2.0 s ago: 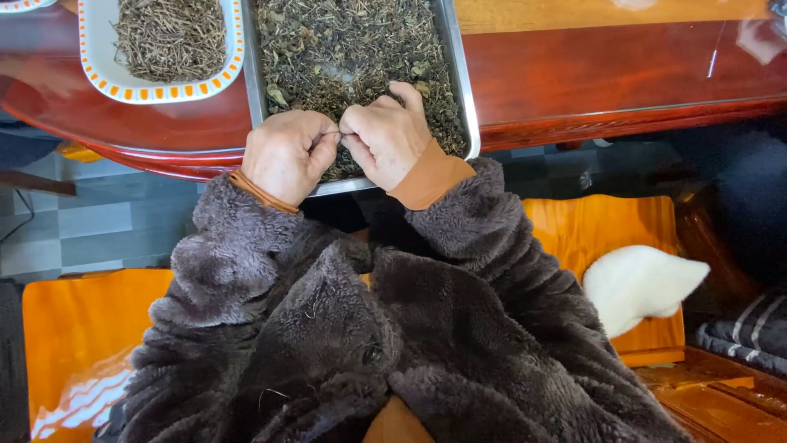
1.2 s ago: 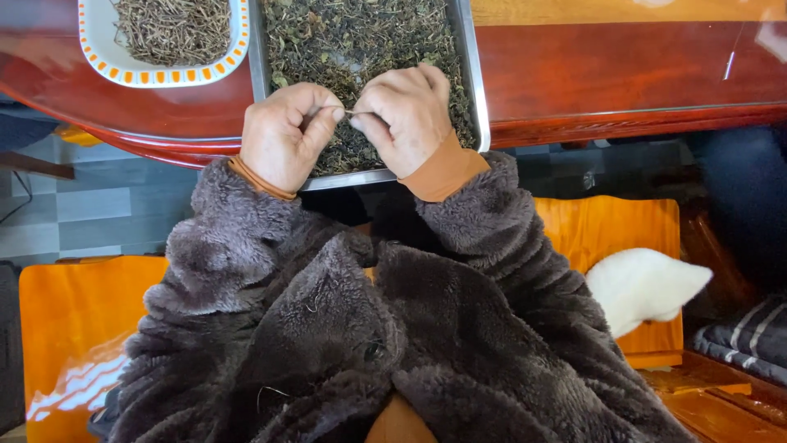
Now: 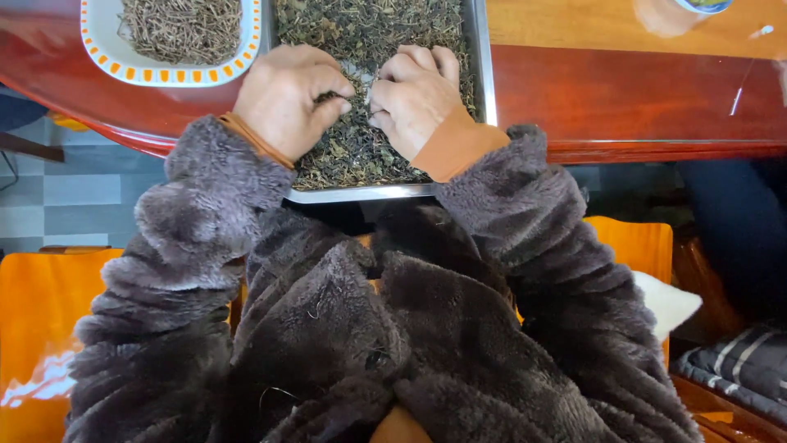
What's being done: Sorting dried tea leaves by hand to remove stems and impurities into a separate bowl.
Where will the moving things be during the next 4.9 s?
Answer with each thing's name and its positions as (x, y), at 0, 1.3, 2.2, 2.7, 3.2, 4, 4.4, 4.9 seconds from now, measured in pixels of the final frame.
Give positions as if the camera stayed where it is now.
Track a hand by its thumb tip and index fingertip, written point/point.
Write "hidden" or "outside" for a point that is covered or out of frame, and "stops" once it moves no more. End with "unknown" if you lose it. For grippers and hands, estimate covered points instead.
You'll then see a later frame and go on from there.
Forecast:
left hand: (350, 101)/(349, 92) (353, 96)/(332, 121) (360, 112)/(347, 115) (363, 131)/(362, 112) (369, 129)/(369, 135) (210, 22)/(211, 33) outside (292, 62)/(293, 52)
right hand: (371, 117)/(380, 113) (385, 122)/(379, 108) (376, 128)/(383, 118) (381, 115)/(380, 118) (378, 114)/(384, 128) (393, 120)/(395, 128) (366, 154)/(382, 145) (400, 113)/(400, 120)

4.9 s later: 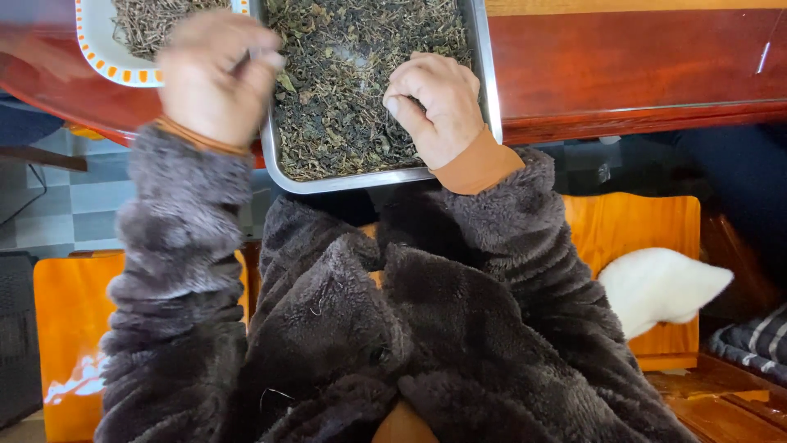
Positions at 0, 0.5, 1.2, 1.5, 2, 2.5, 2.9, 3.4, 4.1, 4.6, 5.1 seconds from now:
left hand: (278, 54)/(278, 42) (358, 112)/(357, 120) (365, 125)/(361, 122) (357, 114)/(357, 121) (352, 106)/(352, 114) (358, 119)/(360, 120) (359, 127)/(357, 135) (303, 85)/(306, 85) (365, 99)/(357, 83) (359, 92)/(352, 95) (308, 73)/(312, 86)
right hand: (392, 98)/(393, 105) (410, 80)/(409, 92) (376, 108)/(373, 110) (375, 110)/(373, 110) (367, 114)/(363, 115) (367, 117)/(367, 114) (363, 126)/(358, 123) (384, 103)/(377, 87) (408, 103)/(406, 100) (406, 100)/(404, 102) (382, 103)/(384, 107)

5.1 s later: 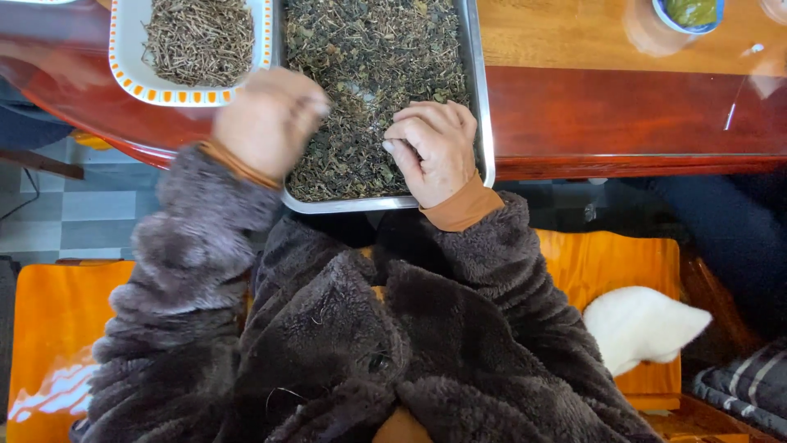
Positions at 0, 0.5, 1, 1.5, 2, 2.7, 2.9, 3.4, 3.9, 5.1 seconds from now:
thin brown tea stem: hidden hidden hidden hidden hidden hidden hidden (371, 134) (376, 137) (387, 136)
left hand: (320, 105)/(323, 116) (330, 113)/(329, 99) (364, 129)/(363, 124) (372, 131)/(380, 124) (371, 122)/(378, 121) (353, 142)/(353, 132) (353, 140)/(350, 135) (361, 134)/(358, 140) (369, 142)/(367, 139) (378, 130)/(374, 133)
right hand: (388, 137)/(389, 140) (394, 133)/(396, 134) (397, 135)/(401, 135) (372, 147)/(384, 143) (382, 142)/(390, 148) (390, 138)/(399, 145) (392, 136)/(400, 142) (393, 130)/(396, 135) (381, 135)/(384, 135) (393, 131)/(391, 142)

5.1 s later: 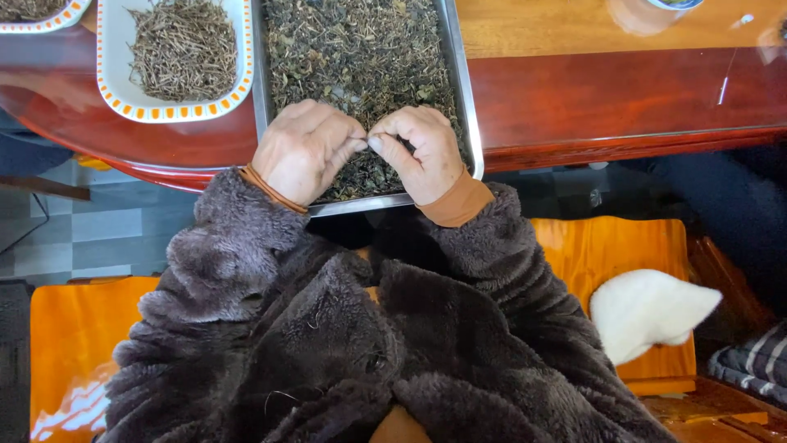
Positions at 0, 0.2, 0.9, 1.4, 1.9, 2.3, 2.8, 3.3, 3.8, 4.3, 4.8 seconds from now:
left hand: (359, 132)/(356, 136) (290, 84)/(283, 91) (335, 124)/(322, 137) (336, 128)/(330, 135) (337, 142)/(347, 143) (330, 145)/(340, 156) (338, 134)/(333, 135) (345, 137)/(343, 140) (355, 147)/(358, 136) (345, 130)/(345, 138) (180, 54)/(163, 36)
right hand: (372, 132)/(372, 144) (381, 129)/(380, 136) (383, 129)/(383, 136) (384, 131)/(385, 139) (381, 129)/(383, 138) (389, 134)/(369, 142) (368, 137)/(367, 144) (357, 141)/(358, 128) (362, 134)/(365, 138) (372, 129)/(367, 131) (383, 129)/(381, 129)

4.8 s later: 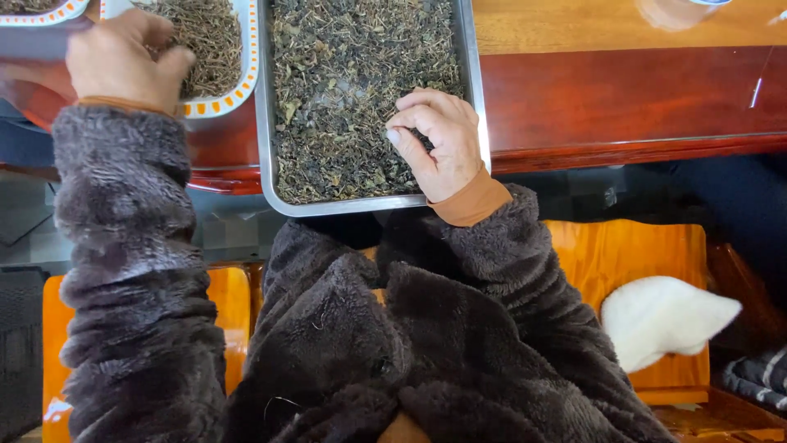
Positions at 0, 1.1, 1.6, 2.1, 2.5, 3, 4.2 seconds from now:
green dried tea leaf: hidden (395, 126) (395, 126) (395, 125) (394, 125) (421, 110) hidden
left hand: (186, 47)/(169, 28) (333, 103)/(335, 99) (335, 104)/(335, 104) (336, 104)/(334, 110) (288, 95)/(283, 91) (182, 66)/(186, 51) (217, 70)/(213, 61)
right hand: (392, 129)/(390, 128) (398, 135)/(397, 132) (398, 136)/(396, 133) (398, 136)/(396, 133) (398, 134)/(396, 131) (430, 100)/(430, 108) (346, 107)/(361, 118)

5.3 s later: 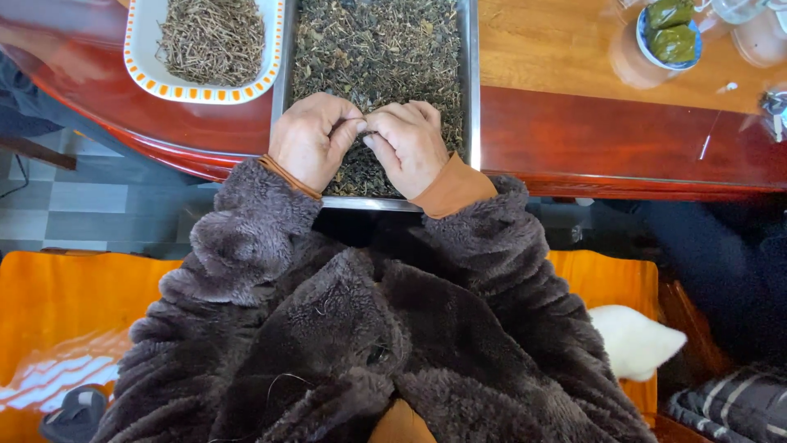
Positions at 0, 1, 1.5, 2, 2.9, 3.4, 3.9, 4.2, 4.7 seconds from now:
left hand: (361, 118)/(359, 120) (213, 17)/(210, 13) (252, 46)/(267, 31) (384, 135)/(398, 93) (332, 136)/(338, 123) (335, 139)/(341, 125) (332, 134)/(341, 122) (333, 140)/(338, 127) (331, 138)/(334, 119)
right hand: (366, 137)/(366, 131) (400, 142)/(405, 145) (410, 147)/(414, 153) (409, 150)/(414, 154) (395, 139)/(400, 139) (376, 142)/(372, 131) (392, 136)/(397, 131) (397, 133)/(404, 130) (410, 126)/(406, 112)

